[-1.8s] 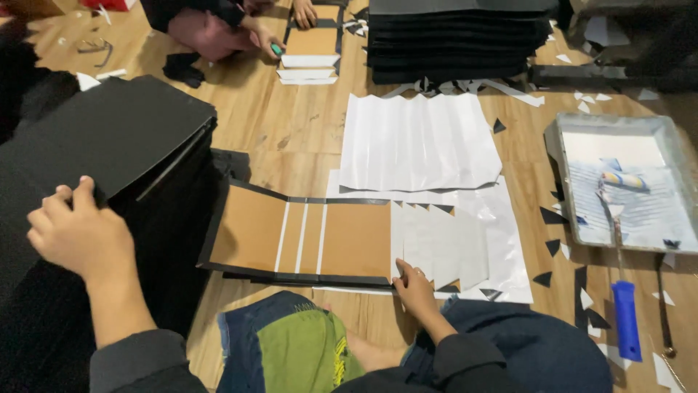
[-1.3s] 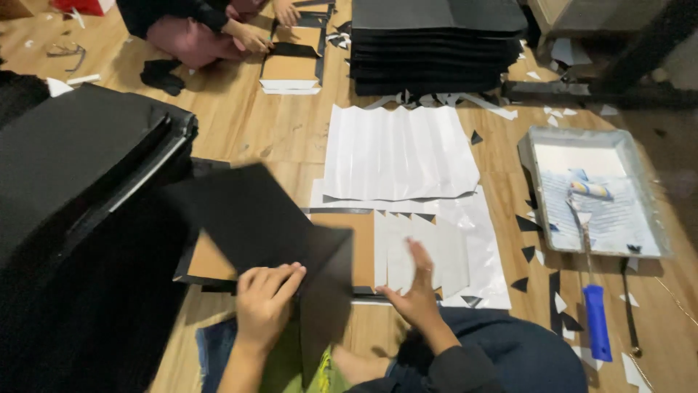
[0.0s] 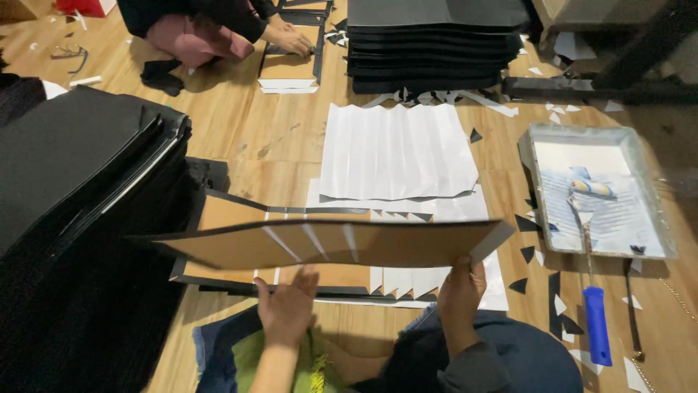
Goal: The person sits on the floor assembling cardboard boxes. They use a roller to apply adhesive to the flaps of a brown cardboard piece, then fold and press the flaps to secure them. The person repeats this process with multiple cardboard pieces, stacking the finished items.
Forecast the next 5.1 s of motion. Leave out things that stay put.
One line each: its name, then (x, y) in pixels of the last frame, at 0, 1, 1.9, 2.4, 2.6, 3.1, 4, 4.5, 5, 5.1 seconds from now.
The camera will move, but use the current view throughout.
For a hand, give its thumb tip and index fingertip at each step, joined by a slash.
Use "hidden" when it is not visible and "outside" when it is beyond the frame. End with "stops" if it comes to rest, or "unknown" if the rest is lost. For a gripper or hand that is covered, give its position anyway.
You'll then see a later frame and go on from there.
blue-handled glue roller: (590, 270) (590, 270) (590, 270) (590, 270) (590, 270) (590, 270) (653, 233) (575, 197) (589, 229) (589, 225)
black and brown cardboard box cover: (322, 242) (275, 241) stops
left hand: (252, 282)/(283, 265) (216, 265)/(208, 270) (223, 259)/(203, 265) (113, 226)/(66, 214) (89, 212)/(19, 198) (323, 281)/(319, 256) (320, 283)/(318, 261) stops
right hand: (462, 256)/(462, 240) (370, 283)/(368, 269) (366, 289)/(365, 277) (366, 288)/(366, 273) (366, 287)/(367, 273) (532, 252)/(542, 242) outside (567, 231)/(571, 218) (576, 263)/(582, 251) (571, 262)/(577, 248)

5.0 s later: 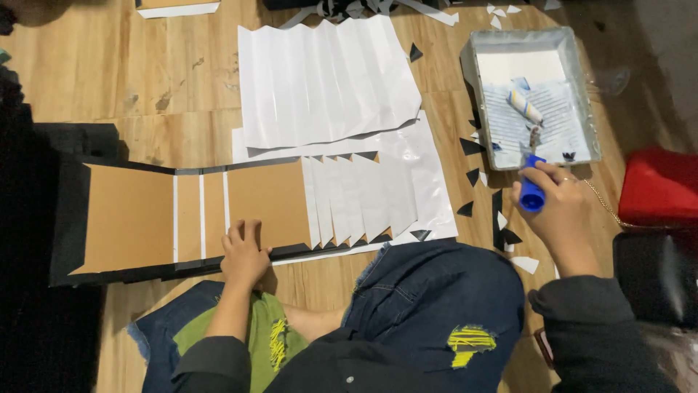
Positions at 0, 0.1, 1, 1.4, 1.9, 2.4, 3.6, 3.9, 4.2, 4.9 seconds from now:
blue-handled glue roller: (532, 151) (533, 146) (452, 204) (385, 253) (372, 259) (361, 262) (337, 251) (348, 243) (368, 302) (401, 250)
left hand: (266, 248)/(260, 225) (266, 248)/(260, 225) (279, 247)/(262, 230) stops

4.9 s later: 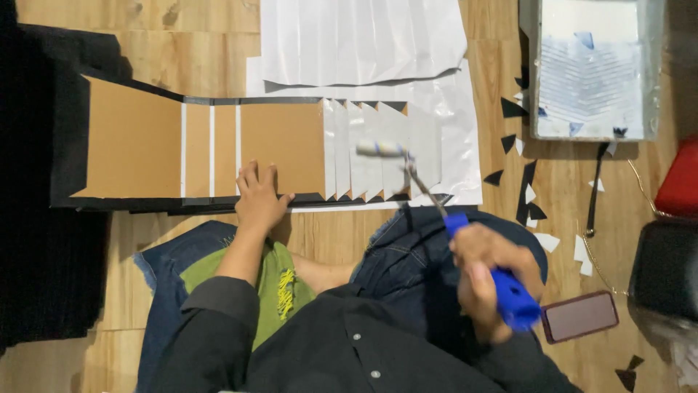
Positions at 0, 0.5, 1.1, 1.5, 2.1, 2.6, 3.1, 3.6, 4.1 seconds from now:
blue-handled glue roller: (445, 215) (437, 180) (476, 239) (476, 230) (482, 193) (477, 179) (489, 172) (519, 244) (532, 252)
right hand: (478, 269)/(475, 271) (452, 224)/(454, 231) (522, 278)/(532, 284) (513, 285)/(523, 287) (526, 235)/(528, 242) (501, 218)/(504, 227) (513, 217)/(517, 218) (560, 296)/(569, 301) (582, 318)/(585, 320)

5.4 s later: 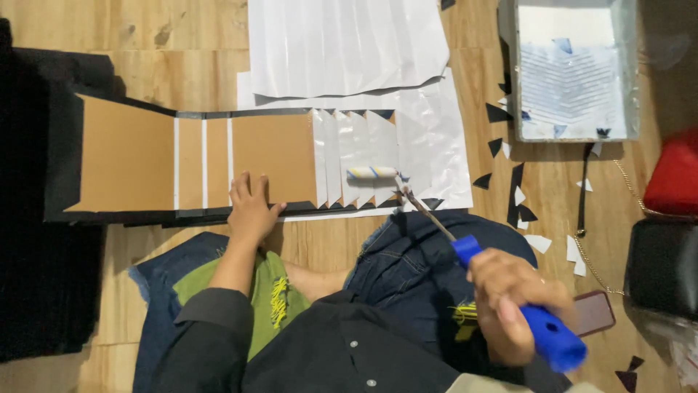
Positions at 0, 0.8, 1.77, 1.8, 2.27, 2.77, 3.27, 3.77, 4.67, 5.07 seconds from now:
blue-handled glue roller: (455, 241) (382, 201) (414, 211) (416, 204) (613, 115) (607, 161) stops
left hand: (281, 202)/(264, 178) (281, 205)/(264, 179) (282, 203)/(266, 179) (282, 203)/(265, 179) (284, 203)/(267, 178) (287, 205)/(268, 181) (283, 207)/(266, 182) (282, 206)/(267, 180) (282, 206)/(273, 179) (286, 204)/(278, 218)
right hand: (491, 304)/(495, 306) (391, 262)/(397, 263) (446, 254)/(447, 254) (451, 238)/(452, 239) (656, 111)/(656, 122) outside (414, 181)/(426, 185) (409, 193)/(419, 207) (389, 197)/(390, 198) (372, 191)/(375, 186)

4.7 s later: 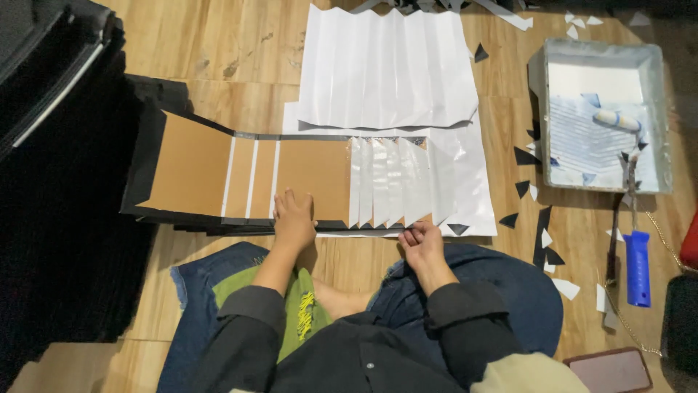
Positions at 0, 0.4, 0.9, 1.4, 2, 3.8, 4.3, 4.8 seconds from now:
black and brown cardboard box cover: (246, 178) (245, 176) (248, 173) (251, 168) (250, 164) outside outside hidden
stack of cardboard covers with white flaps: (311, 182) (306, 179) (309, 178) (319, 174) (321, 168) outside stops
black and brown cardboard box cover: (27, 38) (27, 38) (27, 38) (27, 38) (27, 38) (27, 38) (158, 105) (241, 147)
left hand: (314, 223)/(308, 198) (319, 221)/(309, 235) (299, 209)/(284, 224) (303, 201)/(299, 209) (293, 199)/(291, 205) (18, 66)/outside unknown
right hand: (415, 226)/(416, 227) (400, 217)/(403, 214) (410, 212)/(423, 211) (441, 209)/(455, 198) (471, 206)/(464, 194) (383, 216)/(378, 217) (375, 234)/(387, 212) (375, 226)/(392, 200)

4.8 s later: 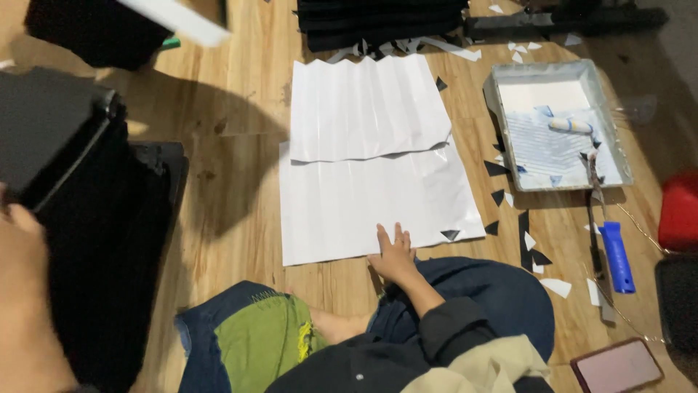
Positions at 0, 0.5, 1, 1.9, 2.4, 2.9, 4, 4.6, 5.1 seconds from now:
black and brown cardboard box cover: (211, 189) (290, 217) (286, 212) (312, 207) (319, 237) (321, 229) (342, 190) stops
right hand: (369, 255)/(381, 229) (413, 216)/(385, 218) (370, 234)/(374, 198) (413, 196)/(424, 191) (412, 257)/(424, 214) (412, 244)/(421, 198) (439, 214)/(440, 204) (421, 209)/(422, 204) (413, 213)/(412, 213)

